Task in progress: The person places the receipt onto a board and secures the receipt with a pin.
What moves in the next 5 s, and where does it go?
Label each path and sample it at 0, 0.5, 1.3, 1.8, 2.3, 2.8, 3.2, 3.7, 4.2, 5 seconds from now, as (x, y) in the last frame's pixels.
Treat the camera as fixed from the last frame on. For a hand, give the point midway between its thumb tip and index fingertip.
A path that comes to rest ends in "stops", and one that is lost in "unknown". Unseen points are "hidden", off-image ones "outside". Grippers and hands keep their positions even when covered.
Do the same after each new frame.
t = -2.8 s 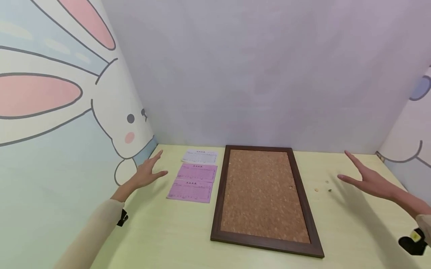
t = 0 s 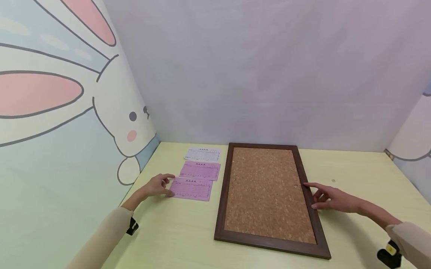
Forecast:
pink paper receipt: (191, 189) (192, 189) (192, 191) (189, 185) (198, 174) (215, 174) (232, 180) (247, 184) (252, 184) (261, 202)
left hand: (172, 189) (173, 189) (169, 189) (166, 182) (173, 175) (190, 174) (204, 177) (216, 182) (223, 183) (238, 202)
right hand: (310, 197) (311, 197) (310, 198) (310, 198) (309, 197) (311, 197) (294, 192) (271, 184) (278, 183) (280, 197)

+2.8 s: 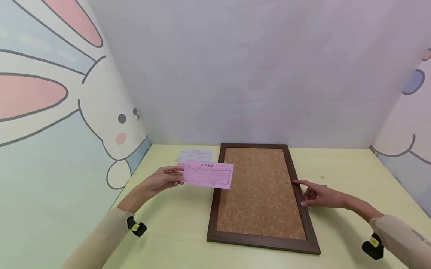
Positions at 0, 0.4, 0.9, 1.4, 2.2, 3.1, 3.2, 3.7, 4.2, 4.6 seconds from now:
pink paper receipt: (207, 175) (224, 180) (239, 184) (244, 184) (253, 202) (255, 205) stops
left hand: (181, 176) (196, 178) (208, 182) (215, 184) (230, 202) (229, 203) (228, 200) (220, 185) (219, 187) (218, 191)
right hand: (301, 195) (284, 190) (262, 183) (269, 182) (272, 196) (281, 200) (283, 198) (294, 201) (299, 201) (304, 199)

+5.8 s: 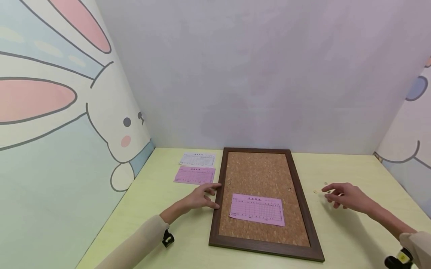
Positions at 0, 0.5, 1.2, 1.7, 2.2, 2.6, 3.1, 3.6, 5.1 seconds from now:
left hand: (220, 198) (219, 197) (187, 178) (216, 196) (221, 202) (234, 206) stops
right hand: (329, 197) (330, 197) (322, 196) (325, 195) (320, 194) (319, 196) (322, 197) (321, 203) (320, 207)

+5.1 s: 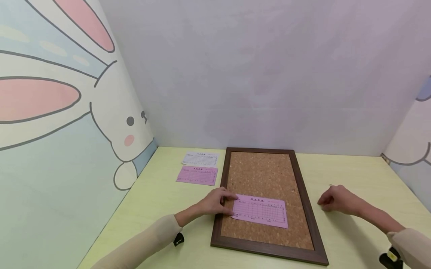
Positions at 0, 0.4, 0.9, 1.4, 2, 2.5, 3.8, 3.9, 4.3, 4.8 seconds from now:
orange thumbtack: hidden (321, 201) (318, 200) (314, 199) (313, 201) (310, 196) (282, 195) (283, 196) (282, 197) (267, 196)
right hand: (325, 210) (325, 207) (322, 208) (320, 205) (317, 206) (314, 201) (282, 200) (283, 200) (282, 202) (266, 201)

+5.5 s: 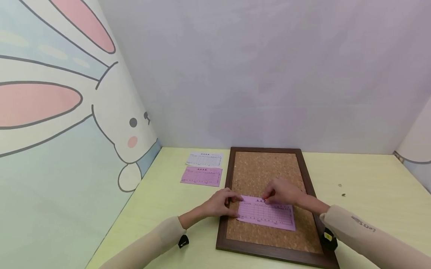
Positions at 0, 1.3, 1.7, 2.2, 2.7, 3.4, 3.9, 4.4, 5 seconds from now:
right hand: (265, 203) (272, 208) (271, 208) (273, 208) (272, 208) (270, 208) (266, 205) stops

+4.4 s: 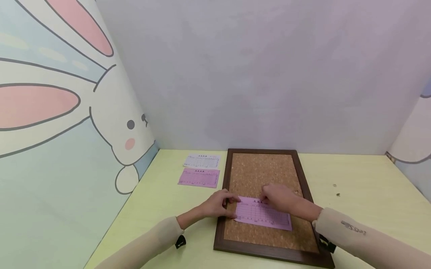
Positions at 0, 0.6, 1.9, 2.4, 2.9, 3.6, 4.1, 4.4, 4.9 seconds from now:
right hand: (264, 205) (263, 204) (264, 204) (264, 204) (268, 206) (279, 201) (291, 202) (302, 201) (311, 200)

